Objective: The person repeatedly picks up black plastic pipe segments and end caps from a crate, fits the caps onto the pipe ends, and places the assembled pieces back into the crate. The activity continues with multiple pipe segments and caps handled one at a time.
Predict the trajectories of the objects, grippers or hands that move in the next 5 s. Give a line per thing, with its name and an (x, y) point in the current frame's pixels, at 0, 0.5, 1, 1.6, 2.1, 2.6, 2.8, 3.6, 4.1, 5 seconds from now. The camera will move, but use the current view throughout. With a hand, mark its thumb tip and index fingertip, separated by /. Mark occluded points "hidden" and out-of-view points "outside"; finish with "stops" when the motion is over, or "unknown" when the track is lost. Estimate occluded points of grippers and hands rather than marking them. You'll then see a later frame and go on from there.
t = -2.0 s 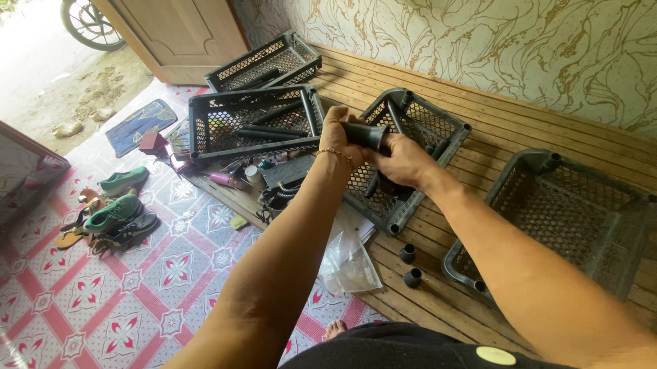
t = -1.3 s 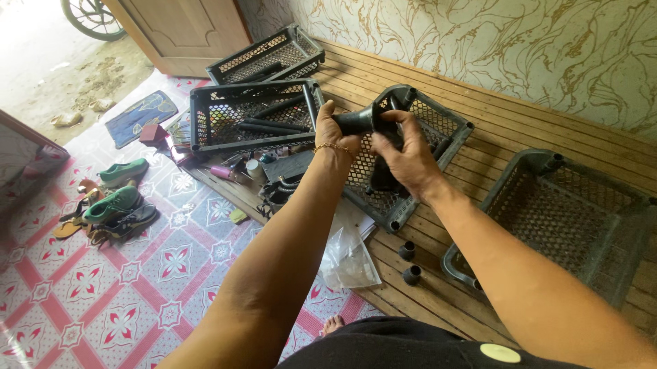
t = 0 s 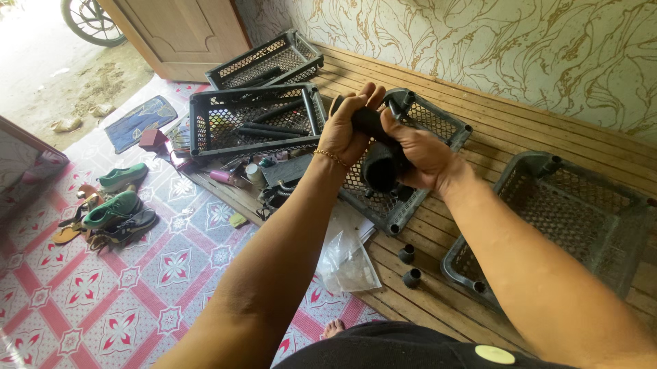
black flared plastic foot: (366, 120) (366, 127) (367, 124) (374, 133) (373, 140) (370, 143) (359, 134) (381, 122) (422, 137) (406, 111)
black cleaning cloth: (382, 167) (380, 167) (385, 166) (383, 168) (391, 178) (390, 181) (412, 173) (405, 147) (440, 111) (414, 139)
left hand: (361, 98)/(356, 96) (370, 108)/(381, 120) (383, 122)/(385, 113) (373, 116)/(381, 123) (381, 125)/(385, 136) (366, 115)/(360, 129) (338, 105)/(361, 124) (364, 99)/(383, 111) (412, 104)/(447, 123) (380, 95)/(406, 104)
right hand: (389, 111)/(366, 129) (373, 125)/(372, 127) (389, 125)/(373, 130) (385, 135)/(377, 135) (378, 154)/(376, 157) (378, 159)/(396, 165) (413, 121)/(427, 152) (406, 124)/(414, 120) (459, 87)/(436, 98) (401, 120)/(400, 118)

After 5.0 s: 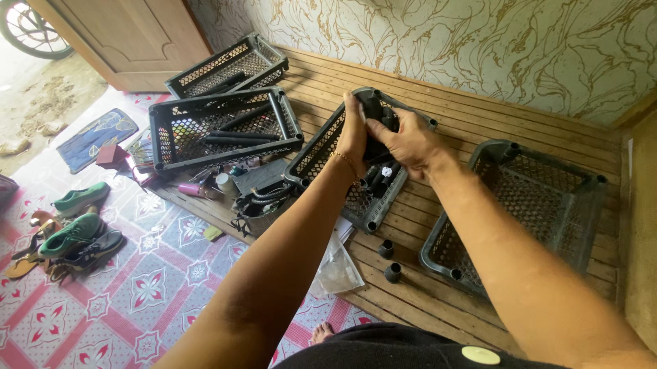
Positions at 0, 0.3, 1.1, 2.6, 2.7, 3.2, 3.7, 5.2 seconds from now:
black flared plastic foot: (372, 111) (372, 129) (378, 147) (398, 130) (396, 138) (398, 146) (389, 147) (364, 114)
black cleaning cloth: (382, 138) (382, 133) (395, 114) (433, 111) (412, 126) (413, 120) (417, 130) (407, 152)
left hand: (345, 97)/(372, 104) (359, 98)/(376, 121) (394, 147)/(393, 149) (395, 147)/(387, 135) (396, 145)/(389, 134) (405, 156)/(391, 145) (395, 123)/(379, 130) (345, 95)/(354, 90)
right hand: (367, 120)/(366, 118) (368, 125)/(386, 127) (372, 120)/(385, 124) (432, 93)/(426, 93) (399, 122)/(394, 107) (404, 106)/(412, 129) (414, 119)/(430, 109) (395, 144)/(405, 140)

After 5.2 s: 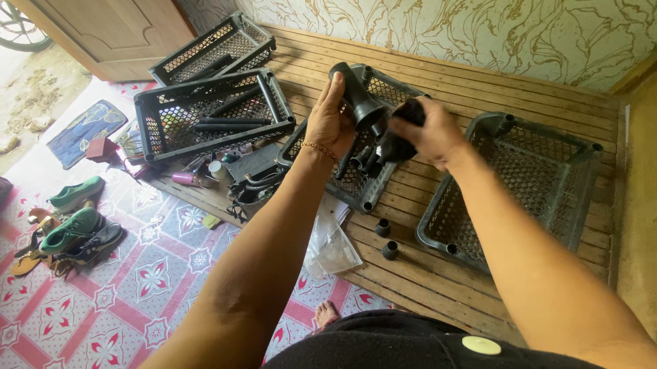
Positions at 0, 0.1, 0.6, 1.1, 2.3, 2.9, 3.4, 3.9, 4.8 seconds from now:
black flared plastic foot: (355, 95) (357, 93) (375, 98) (403, 117) (392, 177) (367, 178) (367, 219) (368, 234) (358, 245)
black cleaning cloth: (401, 133) (408, 122) (405, 116) (442, 130) (421, 197) (445, 214) (415, 221) (401, 214) (398, 209)
black flared plastic foot: (363, 158) (363, 158) (363, 158) (363, 158) (363, 158) (363, 158) (363, 158) (363, 158) (362, 129)
left hand: (334, 77)/(343, 71) (336, 72)/(351, 66) (383, 89)/(370, 71) (396, 107)/(381, 88) (382, 181)/(366, 166) (357, 178)/(345, 171) (368, 215)/(366, 206) (371, 231)/(371, 223) (363, 147)/(363, 140)
right hand: (389, 125)/(399, 121) (408, 94)/(406, 96) (390, 128)/(395, 112) (412, 134)/(435, 117) (405, 187)/(420, 190) (441, 202)/(451, 204) (414, 207)/(418, 206) (400, 201)/(403, 201) (398, 198)/(402, 199)

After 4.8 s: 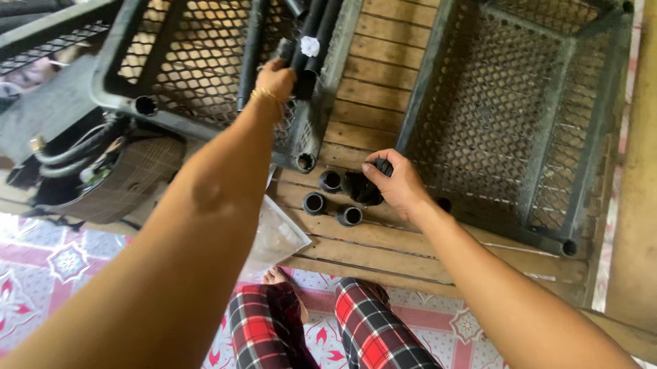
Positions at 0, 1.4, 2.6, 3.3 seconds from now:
black cleaning cloth: (365, 183) (319, 128) (310, 94) (295, 98)
black flared plastic foot: (282, 55) (284, 222) (217, 229) outside
left hand: (292, 76)/(289, 63) (305, 184)/(285, 154) (252, 191)/(253, 197) (293, 242)/(322, 225)
right hand: (363, 168)/(368, 165) (281, 145)/(288, 148) (299, 66)/(290, 58) (276, 90)/(285, 113)

